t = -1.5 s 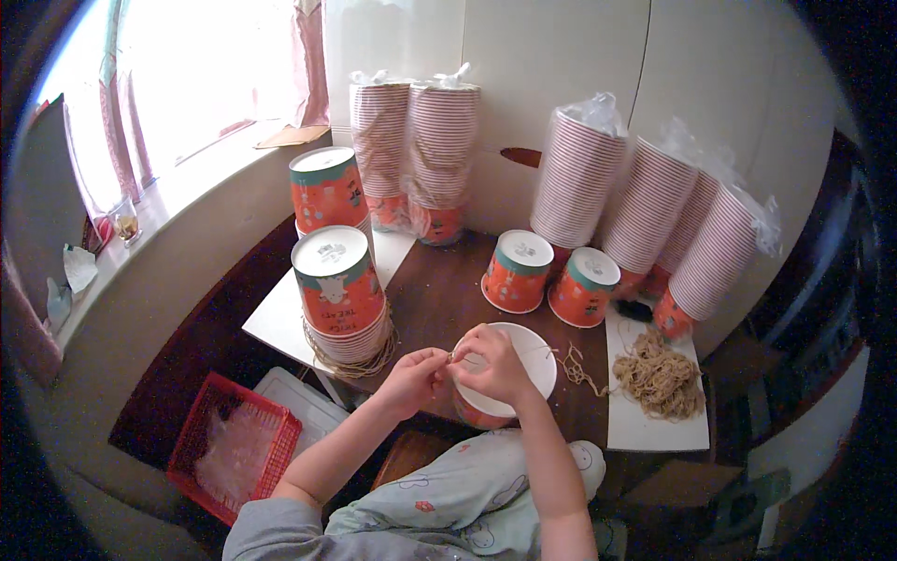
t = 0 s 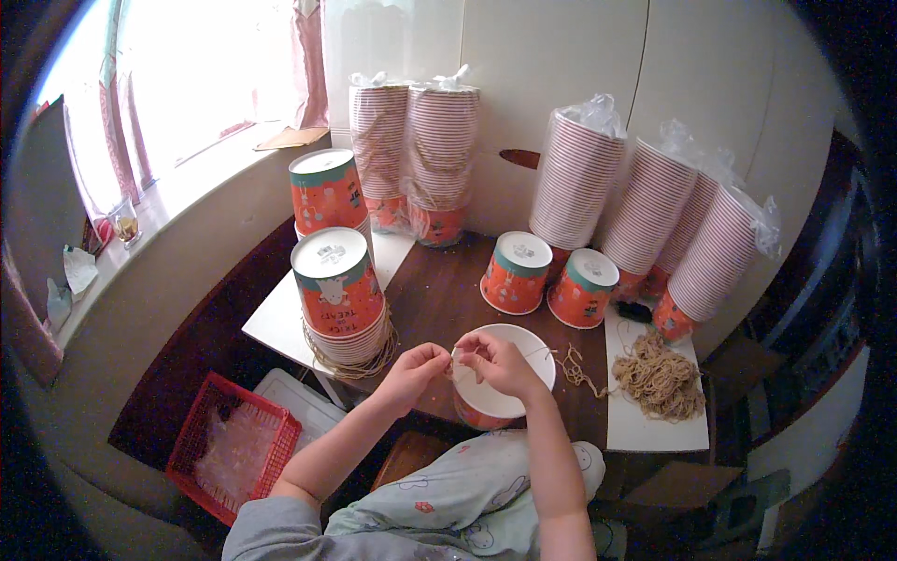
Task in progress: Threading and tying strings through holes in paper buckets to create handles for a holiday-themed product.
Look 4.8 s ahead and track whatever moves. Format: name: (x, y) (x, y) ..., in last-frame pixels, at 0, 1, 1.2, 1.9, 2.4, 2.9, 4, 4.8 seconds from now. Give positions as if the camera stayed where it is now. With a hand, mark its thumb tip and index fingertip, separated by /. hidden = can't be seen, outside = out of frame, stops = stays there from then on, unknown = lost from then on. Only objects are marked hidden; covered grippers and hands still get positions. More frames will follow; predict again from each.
right hand: (461, 355)/(458, 350) (464, 354)/(466, 352) (463, 357)/(463, 353) (462, 360)/(462, 355) (461, 362)/(459, 358) (464, 359)/(463, 359) (465, 358)/(466, 358) (470, 354)/(470, 336)

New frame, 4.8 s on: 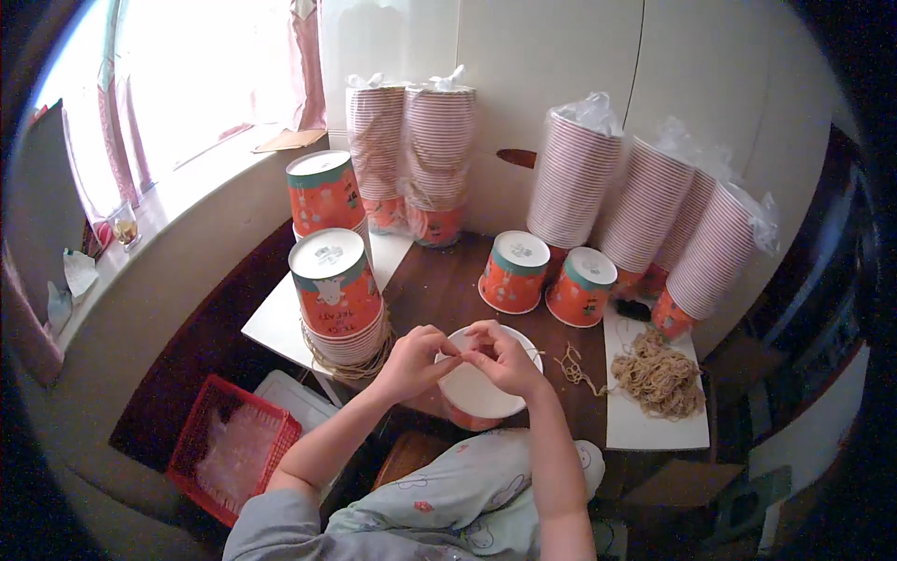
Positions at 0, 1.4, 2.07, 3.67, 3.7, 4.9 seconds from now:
piece of twine: (462, 356) (516, 330) (451, 373) (451, 372) (452, 372) (458, 367)
left hand: (457, 361)/(451, 355) (449, 377)/(439, 374) (446, 379)/(437, 378) (438, 384)/(439, 377) (438, 384)/(439, 377) (434, 377)/(434, 372)
right hand: (467, 354)/(468, 335) (531, 309)/(544, 299) (453, 374)/(453, 366) (455, 359)/(463, 343) (455, 359)/(462, 344) (465, 352)/(475, 337)

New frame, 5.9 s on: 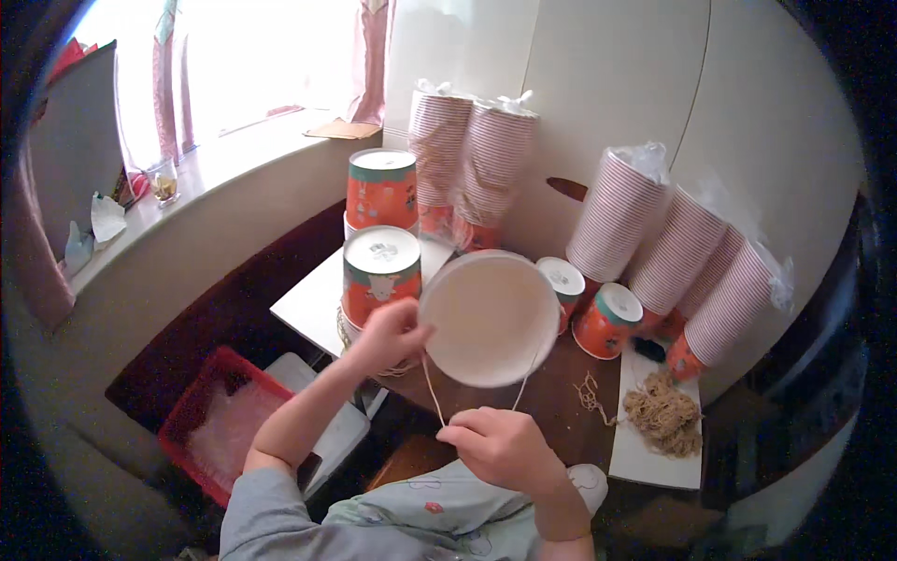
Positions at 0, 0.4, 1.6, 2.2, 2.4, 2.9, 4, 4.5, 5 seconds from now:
orange paper bucket with teal band: (489, 318) (368, 202) (391, 271) (388, 278) stops
orange paper bucket with teal band: (561, 290) (561, 290) (561, 290) (561, 290) (561, 290) (543, 305) (533, 366) (534, 395) (542, 393)
piece of twine: (443, 421) (368, 334) (375, 365) (388, 373) hidden hidden hidden hidden hidden
left hand: (431, 327)/(425, 327) (327, 253)/(320, 257) (376, 265)/(373, 234) (409, 294)/(412, 266) (502, 311)/(516, 289) (532, 305)/(536, 295) (520, 339)/(540, 345) (514, 353)/(522, 360) (512, 372)/(523, 358)
right hand: (461, 440)/(451, 435) (386, 362)/(380, 353) (392, 374)/(385, 349) (408, 403)/(406, 394) (478, 403)/(477, 394) (532, 410)/(535, 398) (567, 377)/(578, 340) (575, 368)/(573, 356) (580, 380)/(588, 383)

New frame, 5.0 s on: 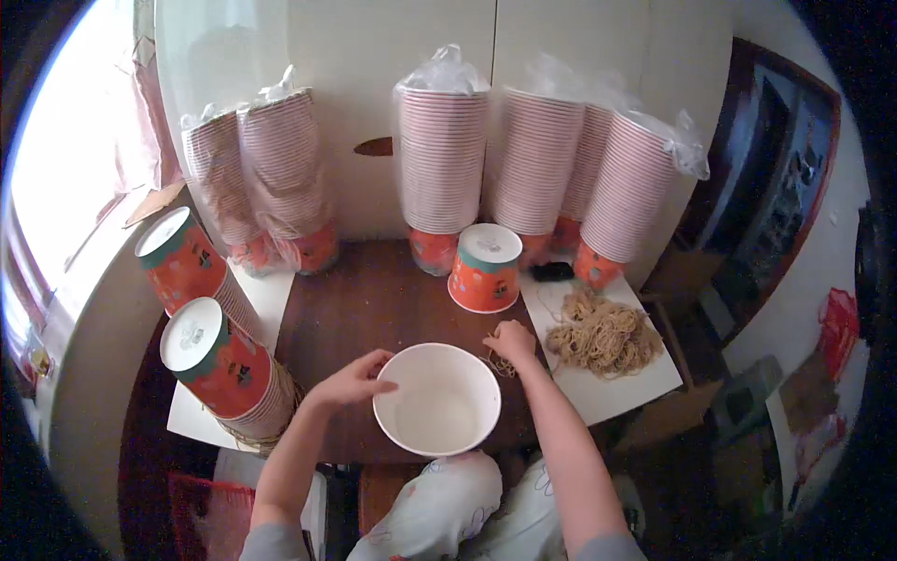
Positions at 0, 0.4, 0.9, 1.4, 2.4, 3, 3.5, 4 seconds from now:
orange paper bucket with teal band: (436, 398) (453, 382) (453, 382) (453, 382) (453, 382) (461, 332) (470, 327) (470, 327)
piece of twine: (502, 363) (498, 333) (471, 316) (424, 295) (433, 305) (435, 316) (437, 311) (448, 299)
left hand: (394, 387)/(401, 363) (418, 329)/(420, 321) (441, 331)/(437, 318) (418, 306)/(419, 303) (418, 308)/(417, 308) (414, 321)/(412, 300) (431, 310)/(429, 303) (396, 291)/(394, 295)
right hand: (487, 341)/(497, 339) (484, 276)/(487, 278) (441, 297)/(442, 294) (436, 297)/(433, 291) (449, 302)/(452, 293) (447, 316)/(446, 305) (447, 314)/(446, 303) (494, 312)/(487, 304)

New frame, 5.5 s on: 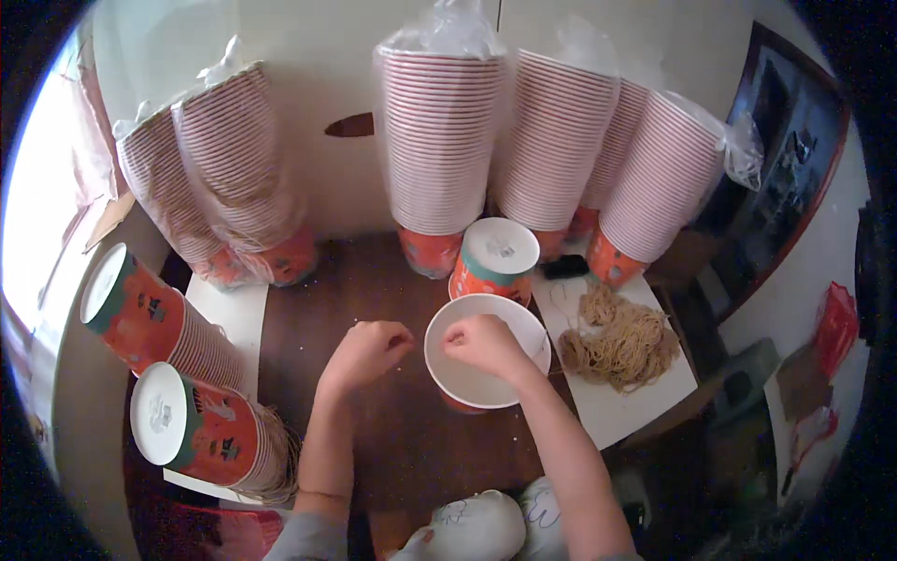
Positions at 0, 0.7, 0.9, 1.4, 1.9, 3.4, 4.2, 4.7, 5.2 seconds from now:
left hand: (409, 347)/(408, 340) (416, 357)/(419, 348) (416, 357)/(419, 345) (393, 346)/(395, 346) (431, 348)/(432, 341) (427, 338)/(418, 332) (413, 362)/(413, 352) (414, 346)/(418, 338) (422, 350)/(421, 340)
right hand: (448, 346)/(447, 342) (437, 348)/(437, 343) (435, 350)/(436, 345) (442, 357)/(443, 345) (447, 335)/(439, 339) (425, 349)/(430, 327) (432, 344)/(438, 322) unknown

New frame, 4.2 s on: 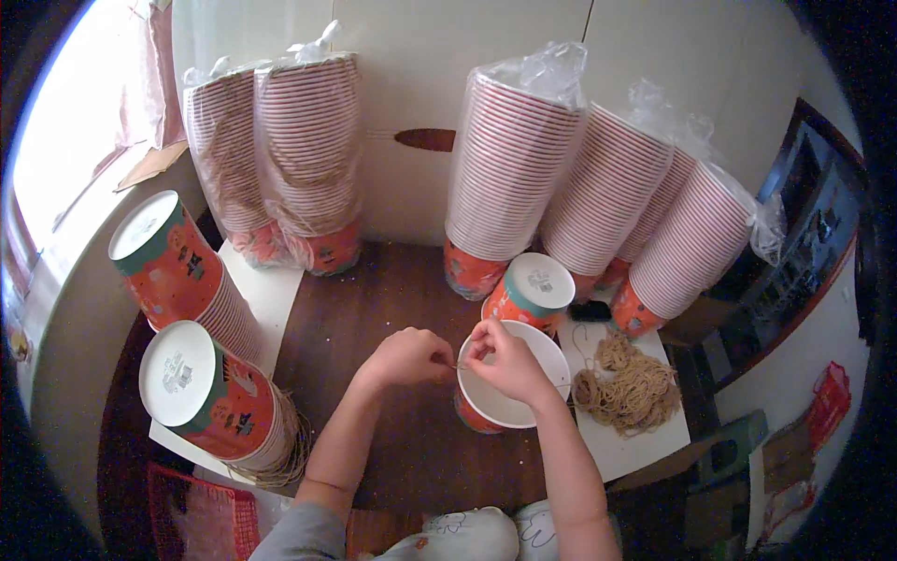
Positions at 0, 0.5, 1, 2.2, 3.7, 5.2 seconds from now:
piece of twine: (460, 366) (463, 357) (466, 356) (466, 360) (466, 354) (469, 346)
left hand: (447, 372)/(446, 363) (452, 356)/(457, 351) (459, 362)/(459, 353) (459, 362)/(459, 363) (456, 357)/(461, 358) (459, 347)/(459, 349)

